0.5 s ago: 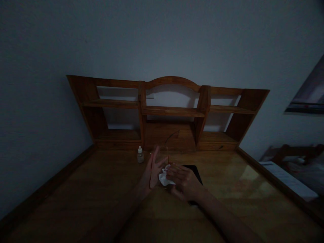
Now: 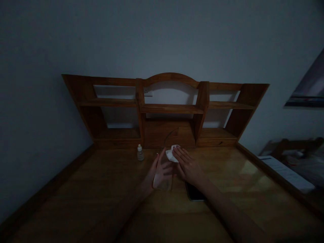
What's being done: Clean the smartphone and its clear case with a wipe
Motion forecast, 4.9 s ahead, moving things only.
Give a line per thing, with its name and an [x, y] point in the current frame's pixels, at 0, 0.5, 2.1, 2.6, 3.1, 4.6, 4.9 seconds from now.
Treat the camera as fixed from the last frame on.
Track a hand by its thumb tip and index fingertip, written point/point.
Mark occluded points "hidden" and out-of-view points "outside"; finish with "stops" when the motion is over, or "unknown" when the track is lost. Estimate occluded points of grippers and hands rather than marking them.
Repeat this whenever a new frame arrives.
clear phone case: [165, 170] [161, 169] [164, 171] [160, 168] hidden [164, 171] [170, 180]
white wipe: [173, 153] [168, 162] [163, 167] [166, 177] [172, 161] [170, 156] [179, 152]
left hand: [159, 155]/[165, 151] [157, 154]/[161, 149] [160, 156]/[171, 155] [154, 154]/[162, 150] unknown
right hand: [179, 164]/[172, 151] [173, 172]/[167, 161] [167, 181]/[159, 168] [173, 187]/[163, 188] [176, 172]/[170, 165] [174, 169]/[168, 156] [180, 160]/[177, 147]

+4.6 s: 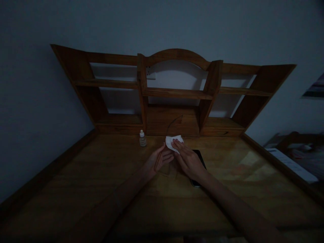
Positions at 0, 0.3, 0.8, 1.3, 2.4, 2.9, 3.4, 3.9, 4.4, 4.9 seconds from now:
clear phone case: [167, 157] [173, 166] [167, 150] [169, 152] [168, 149] [168, 152] [168, 151] [172, 154] [168, 151] [168, 150]
white wipe: [174, 143] [184, 139] [170, 145] [170, 144] [170, 145] [160, 161] [163, 158] [169, 150] [165, 153] [166, 152]
left hand: [167, 145]/[173, 145] [172, 149]/[180, 148] [161, 141]/[168, 139] [163, 142]/[174, 141] [166, 147]/[171, 144] [158, 141]/[170, 141] [161, 142]/[172, 142] [169, 146]/[175, 144] [162, 144]/[171, 143] [162, 143]/[171, 143]
right hand: [178, 155]/[172, 143] [185, 147]/[182, 134] [175, 157]/[169, 145] [174, 158]/[168, 145] [173, 160]/[166, 147] [164, 173]/[156, 162] [167, 168]/[159, 155] [172, 158]/[166, 146] [168, 165]/[161, 151] [169, 164]/[162, 151]

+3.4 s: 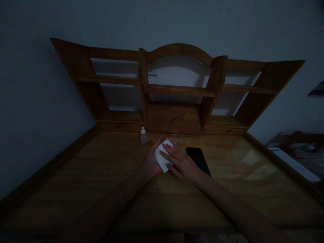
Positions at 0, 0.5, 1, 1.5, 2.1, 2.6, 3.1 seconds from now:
white wipe: [164, 155] [171, 148] [166, 150] [167, 149] [168, 149] [169, 148] [175, 143]
left hand: [162, 140]/[173, 139] [170, 144]/[176, 142] [163, 142]/[173, 141] [163, 140]/[173, 141] [166, 141]/[173, 141] stops
right hand: [169, 166]/[160, 152] [173, 156]/[168, 144] [169, 162]/[163, 148] [170, 162]/[164, 149] [171, 159]/[165, 148] [171, 159]/[165, 149] [178, 152]/[173, 142]

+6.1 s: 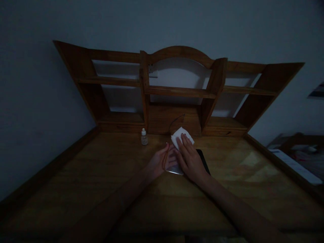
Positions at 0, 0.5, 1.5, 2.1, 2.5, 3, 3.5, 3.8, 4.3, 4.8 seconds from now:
clear phone case: [175, 156] [172, 146] hidden [175, 163] [176, 166] [172, 155] [171, 149] [174, 151] [176, 158] [163, 162]
white wipe: [182, 139] [170, 150] [176, 147] [182, 139] [180, 144] [181, 142] [175, 148] [175, 147] [186, 139] [189, 139]
left hand: [170, 144]/[179, 144] [166, 145]/[173, 139] unknown
right hand: [179, 153]/[179, 138] [173, 164]/[163, 155] [185, 157]/[174, 149] [191, 151]/[182, 138] [189, 154]/[179, 140] [183, 153]/[177, 145] [179, 160]/[171, 152] [179, 159]/[170, 150] [192, 144]/[187, 138] [194, 140]/[190, 139]

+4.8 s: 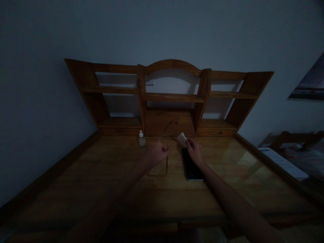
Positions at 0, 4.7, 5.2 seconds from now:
clear phone case: [158, 160] [165, 165] [165, 165]
white wipe: [182, 140] [199, 132] [169, 139]
black smartphone: [193, 164] hidden [171, 156]
right hand: [187, 140]/[184, 139] [204, 132]/[200, 131] [170, 149]/[165, 141]

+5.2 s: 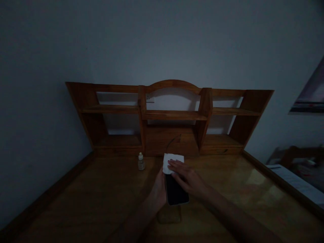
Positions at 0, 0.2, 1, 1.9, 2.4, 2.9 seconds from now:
white wipe: [173, 163] [167, 164] [171, 167] [166, 175] [165, 184] [172, 170]
black smartphone: [176, 184] [168, 179] [170, 183] [165, 177] [162, 173] hidden
left hand: [168, 164]/[175, 164] [162, 160]/[171, 163] [164, 165]/[171, 163] unknown
right hand: [174, 176]/[167, 166] [170, 185]/[162, 170] [169, 191]/[164, 169] [164, 201]/[158, 177] [170, 209]/[160, 190] [172, 187]/[166, 171]

